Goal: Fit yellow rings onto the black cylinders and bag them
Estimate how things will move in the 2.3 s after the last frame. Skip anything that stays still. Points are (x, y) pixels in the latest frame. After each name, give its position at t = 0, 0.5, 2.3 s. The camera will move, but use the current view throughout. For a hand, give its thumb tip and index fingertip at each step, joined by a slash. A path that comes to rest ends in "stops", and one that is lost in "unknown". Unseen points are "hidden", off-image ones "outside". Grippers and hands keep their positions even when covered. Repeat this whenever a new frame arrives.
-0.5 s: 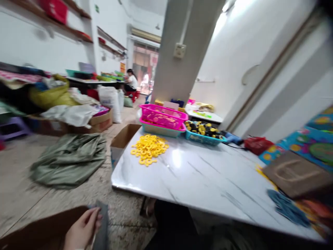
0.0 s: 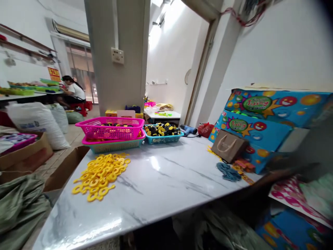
gray-green woven sack: (224, 231) outside (244, 233)

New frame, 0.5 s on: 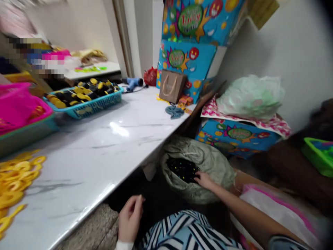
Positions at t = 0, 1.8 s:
gray-green woven sack: (198, 169) (186, 158)
left hand: (144, 203)/(148, 208) (159, 199)/(157, 186)
right hand: (196, 184)/(195, 180) (169, 153)/(165, 142)

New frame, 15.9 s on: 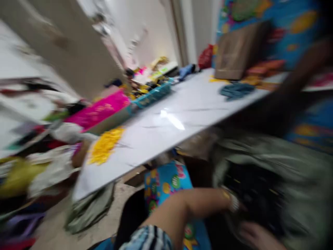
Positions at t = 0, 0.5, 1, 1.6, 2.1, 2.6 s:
gray-green woven sack: hidden (287, 188) (287, 183) (291, 184) (289, 175) (286, 181)
bunch of black cylinders: (256, 194) (253, 187) (240, 189) (245, 195) (254, 177) (239, 185)

